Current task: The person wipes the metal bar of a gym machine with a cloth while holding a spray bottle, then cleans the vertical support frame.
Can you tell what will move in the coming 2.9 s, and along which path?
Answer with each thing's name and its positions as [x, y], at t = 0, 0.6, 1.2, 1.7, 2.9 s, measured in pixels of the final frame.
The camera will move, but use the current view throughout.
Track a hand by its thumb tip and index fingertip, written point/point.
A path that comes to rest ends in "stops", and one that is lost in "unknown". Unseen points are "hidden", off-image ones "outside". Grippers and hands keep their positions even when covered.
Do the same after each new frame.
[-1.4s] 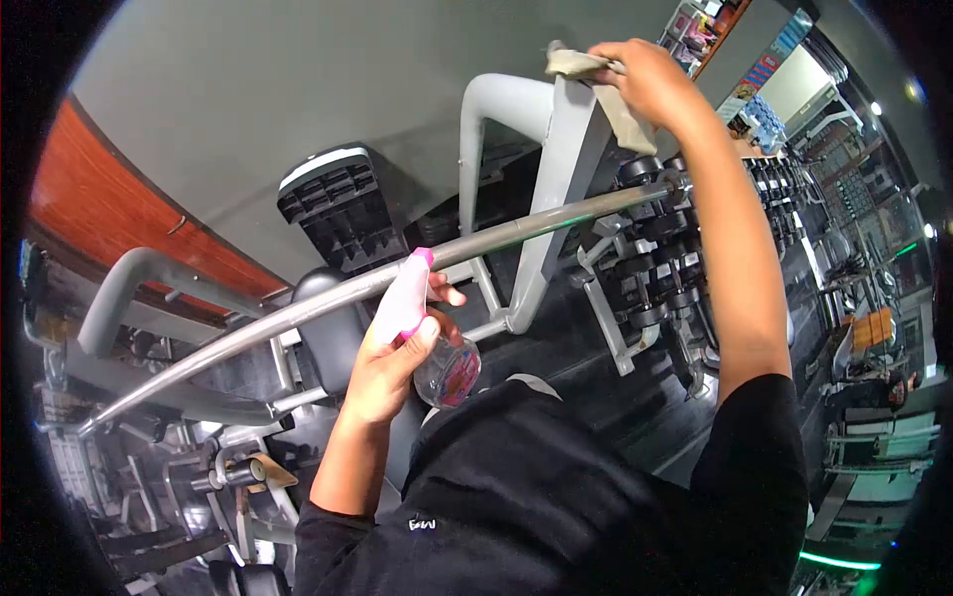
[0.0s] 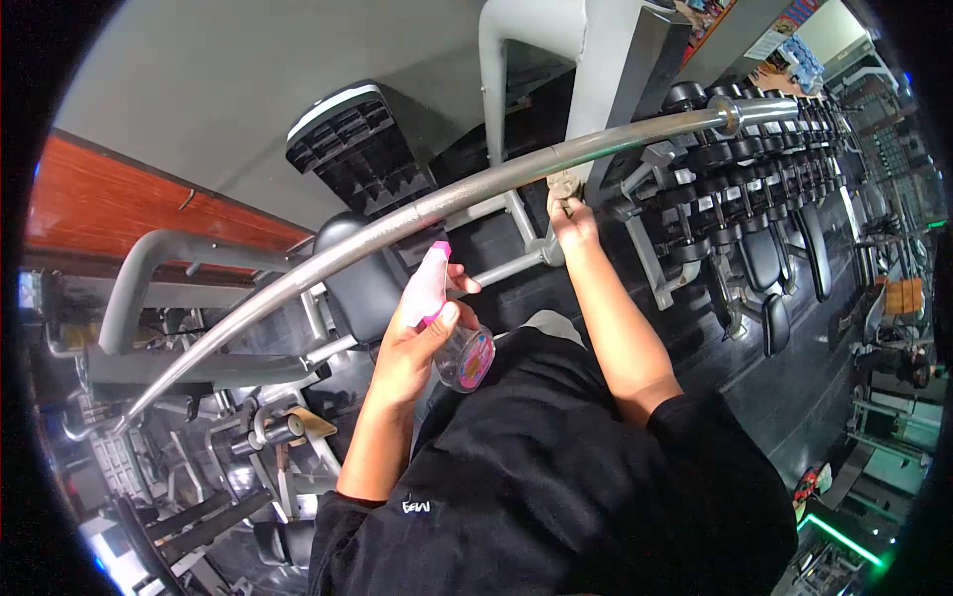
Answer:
clear spray bottle with pink nozzle: [450, 325] [483, 348] [539, 372] [466, 319] [506, 276]
beige cleaning cloth: [563, 188] [553, 184] [574, 170] [567, 170] [553, 209]
left hand: [454, 309]/[451, 255] [483, 329]/[466, 280] [526, 355]/[506, 318] [470, 308]/[464, 264] [515, 274]/[512, 246]
right hand: [565, 190]/[563, 177] [558, 183]/[551, 171] [582, 169]/[570, 157] [571, 167]/[568, 153] [557, 211]/[555, 198]

